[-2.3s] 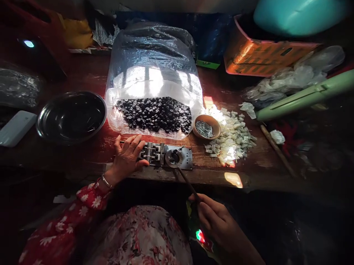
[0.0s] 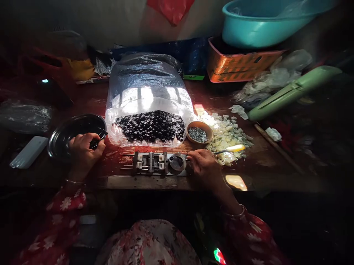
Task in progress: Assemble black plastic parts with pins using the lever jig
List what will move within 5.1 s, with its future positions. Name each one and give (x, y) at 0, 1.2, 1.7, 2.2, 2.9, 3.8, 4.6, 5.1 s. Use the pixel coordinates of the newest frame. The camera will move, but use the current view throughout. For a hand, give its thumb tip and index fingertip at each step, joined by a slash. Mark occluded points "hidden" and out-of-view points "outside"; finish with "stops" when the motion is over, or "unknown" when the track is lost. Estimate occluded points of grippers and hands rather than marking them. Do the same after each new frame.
left hand: (105, 142)/(102, 142) (141, 163)/(143, 163) (142, 166)/(143, 166) (142, 164)/(143, 164) (146, 139)/(145, 140) (142, 157)/(143, 159) stops
right hand: (189, 157)/(186, 156) (161, 163)/(161, 164) (157, 164)/(160, 168) (158, 165)/(160, 167) (166, 137)/(165, 136) (158, 158)/(157, 158) (159, 157)/(157, 159) (158, 161)/(157, 159)

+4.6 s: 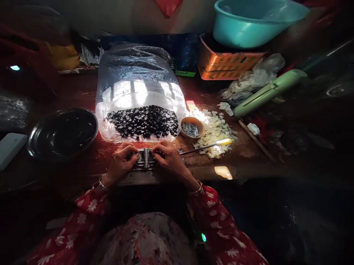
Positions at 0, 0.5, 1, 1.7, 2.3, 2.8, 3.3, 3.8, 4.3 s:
small metal pins: hidden hidden hidden hidden (197, 125) (153, 150) hidden hidden hidden
left hand: (137, 154)/(139, 153) (136, 154)/(138, 153) (136, 153)/(138, 152) (136, 153)/(137, 152) (137, 152)/(136, 150) (149, 153)/(152, 153) (141, 154)/(143, 156) (141, 156)/(144, 157) (141, 163)/(145, 162)
right hand: (154, 152)/(152, 154) (153, 157)/(152, 154) (182, 135)/(177, 134) (194, 125)/(190, 127) (195, 124)/(194, 123) (158, 148)/(158, 145) (167, 150)/(164, 148) (172, 152)/(171, 150) (184, 151)/(182, 149)

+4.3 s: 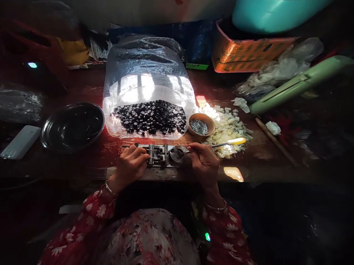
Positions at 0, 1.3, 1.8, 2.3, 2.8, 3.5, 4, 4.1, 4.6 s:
metal jig lever with yellow handle: (217, 145) (192, 184) (189, 184) (181, 186) (188, 184) (198, 182) stops
left hand: (145, 159)/(149, 158) (147, 165)/(144, 144) (149, 169)/(144, 144) (149, 169)/(144, 145) (148, 165)/(144, 145) (146, 156)/(146, 148) (149, 159)/(150, 154) (153, 159)/(155, 155) (156, 159)/(155, 157)
right hand: (192, 148)/(189, 146) (203, 200)/(196, 203) (200, 202)/(197, 209) (187, 206)/(184, 214) unknown

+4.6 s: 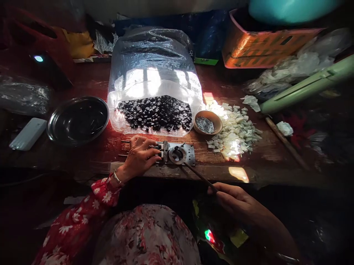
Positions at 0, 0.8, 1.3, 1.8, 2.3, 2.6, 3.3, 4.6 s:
metal jig lever with yellow handle: (204, 179) (193, 184) (193, 184) (194, 184) (197, 184) (195, 184) (187, 186) (176, 187)
left hand: (160, 156)/(159, 153) (152, 161)/(148, 141) (151, 151)/(153, 150) (155, 152)/(156, 153) (158, 153)/(157, 155) (157, 153)/(157, 154) (149, 161)/(146, 141) (150, 162)/(148, 141)
right hand: (215, 192)/(208, 195) (199, 203)/(192, 203) (200, 201)/(195, 205) (200, 200)/(196, 204) (204, 198)/(199, 203) (202, 200)/(197, 204) (192, 204)/(187, 207) (175, 204)/(170, 207)

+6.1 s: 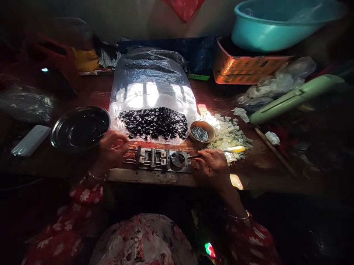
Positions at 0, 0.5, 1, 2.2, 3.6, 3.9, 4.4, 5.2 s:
black plastic hinged assembly: (124, 143) (106, 135) hidden hidden hidden hidden hidden hidden
left hand: (127, 143)/(126, 144) (114, 133)/(112, 133) (145, 138)/(147, 137) (144, 160)/(145, 160) (142, 153)/(144, 153) (143, 153)/(144, 154) stops
right hand: (198, 158)/(197, 153) (173, 141)/(172, 142) (169, 137)/(168, 139) (162, 162)/(161, 163) (164, 155)/(158, 151) (162, 154)/(159, 155) stops

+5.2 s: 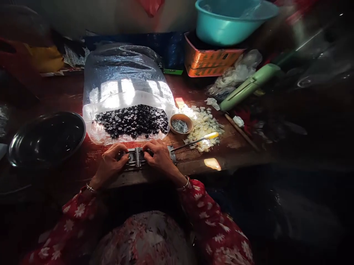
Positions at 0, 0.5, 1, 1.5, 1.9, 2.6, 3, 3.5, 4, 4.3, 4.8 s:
small metal pins: hidden hidden hidden hidden (184, 121) (186, 122) (183, 125) (141, 151) hidden hidden hidden
left hand: (128, 154)/(128, 153) (129, 153)/(128, 152) (128, 153)/(128, 153) (128, 153)/(128, 152) (128, 153)/(128, 152) (126, 153)/(126, 153) (134, 154)/(134, 153) (138, 154)/(140, 154) (134, 154)/(137, 156) (133, 154)/(136, 155) (131, 163)/(137, 162)
right hand: (146, 152)/(143, 153) (151, 151)/(149, 149) (179, 125)/(179, 127) (179, 124)/(178, 126) (183, 119)/(182, 122) (186, 121)/(185, 123) (183, 124)/(184, 123) (144, 149)/(144, 149) (146, 149)/(142, 151) (155, 149)/(151, 151) (169, 147)/(167, 148)

